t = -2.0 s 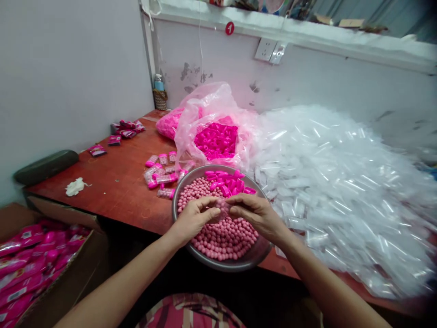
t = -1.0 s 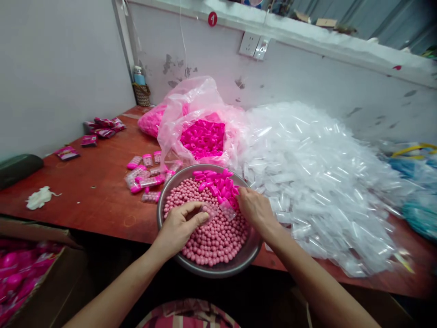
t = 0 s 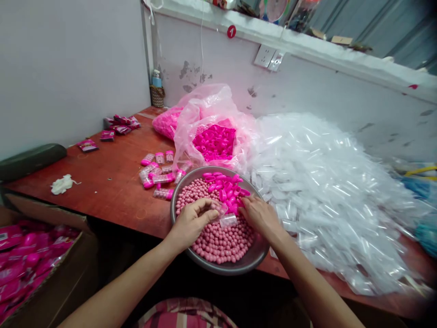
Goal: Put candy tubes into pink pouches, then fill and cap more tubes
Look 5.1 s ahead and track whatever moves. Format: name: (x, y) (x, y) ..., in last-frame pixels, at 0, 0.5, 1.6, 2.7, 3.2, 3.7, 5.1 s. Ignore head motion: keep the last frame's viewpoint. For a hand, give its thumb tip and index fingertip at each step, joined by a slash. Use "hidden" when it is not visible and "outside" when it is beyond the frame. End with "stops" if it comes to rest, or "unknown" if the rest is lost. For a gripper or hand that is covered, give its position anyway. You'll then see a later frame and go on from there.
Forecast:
pink tube cap: hidden hidden hidden (233, 200) (222, 206) (227, 211) (217, 199)
pink tube cap: hidden hidden (233, 226) (216, 241) stops
pink tube cap: hidden hidden (230, 214) (228, 231) (228, 231) (228, 231) hidden
right hand: (241, 205)/(242, 203) (245, 201)/(241, 193) (235, 202)/(225, 197) (238, 203)/(239, 200) (226, 213)/(215, 204) (225, 218)/(228, 212) (213, 218)/(221, 189)

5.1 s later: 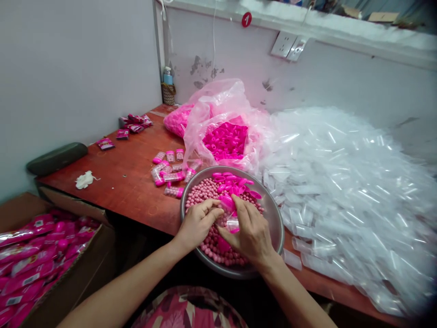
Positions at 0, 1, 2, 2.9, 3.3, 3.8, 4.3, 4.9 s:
clear candy tube: (221, 210) (224, 200) (218, 209) (164, 180) hidden hidden hidden hidden
pink tube cap: (227, 202) (228, 193) (222, 200) (169, 180) hidden hidden hidden hidden
pink tube cap: (224, 243) (224, 243) (224, 243) (230, 231) (231, 216) (230, 223) hidden hidden
pink tube cap: hidden hidden hidden (241, 230) (248, 227) (264, 226) hidden hidden
left hand: (223, 210)/(230, 205) (226, 199)/(228, 196) (220, 205)/(225, 204) (242, 243)/(244, 231) (242, 225)/(242, 215) (244, 231)/(238, 201) (240, 220)/(237, 208) (230, 212)/(232, 202)
right hand: (222, 220)/(231, 192) (221, 215)/(238, 176) (219, 212)/(223, 190) (242, 234)/(236, 223) (246, 234)/(247, 230) (266, 211)/(258, 205) (265, 220)/(259, 206) (239, 225)/(241, 218)

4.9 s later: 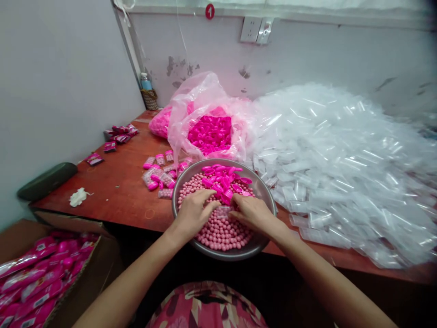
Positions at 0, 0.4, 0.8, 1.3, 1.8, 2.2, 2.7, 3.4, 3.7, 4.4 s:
clear candy tube: (225, 210) (223, 207) (212, 207) (220, 200) (214, 198) (217, 201) (219, 201) (216, 199) (217, 203) hidden
pink tube cap: hidden hidden hidden hidden hidden hidden hidden (228, 184) (216, 196) hidden
left hand: (218, 200)/(219, 191) (210, 198)/(216, 196) (195, 189)/(197, 180) (213, 200)/(218, 195) (214, 202)/(212, 195) (215, 207)/(218, 201) (213, 202)/(214, 193) (215, 201)/(219, 200) (215, 204)/(220, 201) (218, 211)/(225, 211)
right hand: (232, 212)/(234, 206) (229, 208)/(228, 207) (210, 216)/(209, 214) (212, 211)/(218, 205) (225, 217)/(225, 224) (221, 192)/(213, 186) (259, 189)/(254, 185) (234, 187)/(229, 184) (222, 200)/(218, 196) (221, 208)/(200, 195)

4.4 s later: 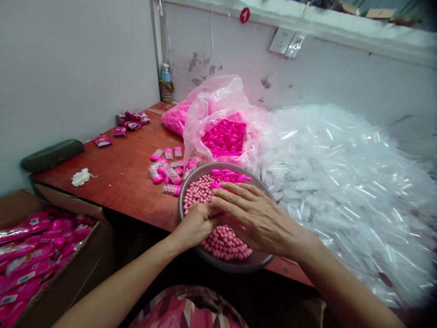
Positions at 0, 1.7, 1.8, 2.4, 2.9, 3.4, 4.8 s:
clear candy tube: (289, 252) (289, 252) (290, 250) (255, 219) (221, 216) (233, 216) (225, 207)
left hand: (230, 219)/(235, 221) (213, 199)/(215, 192) (214, 201)/(216, 194) (213, 197)/(215, 193) (216, 205)/(219, 194) (230, 217)/(237, 215) (229, 205)/(218, 195)
right hand: (235, 217)/(215, 200) (287, 224)/(287, 228) (295, 242)/(290, 241) (260, 219)/(256, 219) (223, 223)/(226, 221) (239, 222)/(232, 214) (284, 245)/(283, 245)

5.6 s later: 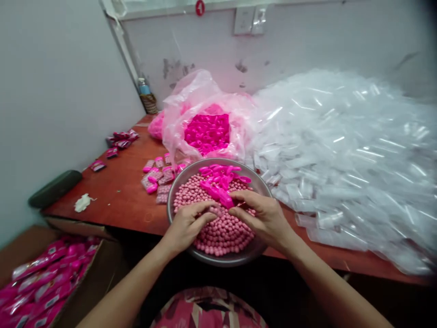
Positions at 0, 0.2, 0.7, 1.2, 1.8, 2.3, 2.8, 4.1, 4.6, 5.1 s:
clear candy tube: (216, 212) (207, 212) (204, 208) (202, 215) (196, 201) (198, 201) (166, 164) hidden hidden hidden
clear candy tube: hidden hidden hidden hidden hidden hidden hidden (210, 202) (207, 203) (202, 199)
pink tube cap: (227, 202) (212, 206) (214, 203) (206, 210) (203, 194) (203, 195) (169, 157) hidden hidden hidden
left hand: (216, 214)/(220, 207) (211, 215)/(212, 222) (207, 210)/(214, 207) (209, 218)/(212, 225) (200, 202)/(205, 199) (201, 202)/(203, 202) (173, 163)/(168, 154) (204, 205)/(207, 194) (208, 208)/(214, 204) (203, 202)/(207, 196)
right hand: (234, 209)/(229, 198) (217, 213)/(211, 206) (218, 210)/(212, 200) (216, 219)/(206, 212) (207, 213)/(206, 184) (202, 213)/(203, 187) (279, 202)/(279, 202) (204, 216)/(206, 208) (222, 207)/(212, 198) (238, 176)/(236, 177)

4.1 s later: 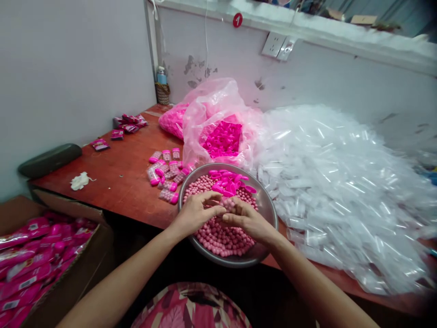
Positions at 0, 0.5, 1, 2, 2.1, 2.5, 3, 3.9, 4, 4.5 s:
clear candy tube: (228, 205) (226, 206) (220, 200) (221, 201) (222, 201) (220, 205) (218, 195) (221, 200) (222, 202) (221, 208)
pink tube cap: hidden hidden hidden (228, 215) (228, 215) (228, 215) (228, 215) (229, 219) (230, 203) (220, 200)
left hand: (223, 206)/(224, 197) (227, 210)/(231, 207) (222, 203)/(225, 199) (222, 204)/(227, 200) (222, 205)/(227, 200) (221, 207)/(227, 199) (214, 196)/(218, 191) (218, 200)/(222, 195) (220, 202)/(224, 197) (221, 210)/(229, 203)
right hand: (223, 217)/(223, 210) (239, 212)/(232, 201) (247, 185)/(244, 185) (231, 200)/(229, 188) (234, 200)/(230, 188) (230, 208)/(221, 198) (242, 200)/(242, 199) (233, 221)/(231, 218) (237, 209)/(234, 201) (230, 214)/(228, 210)

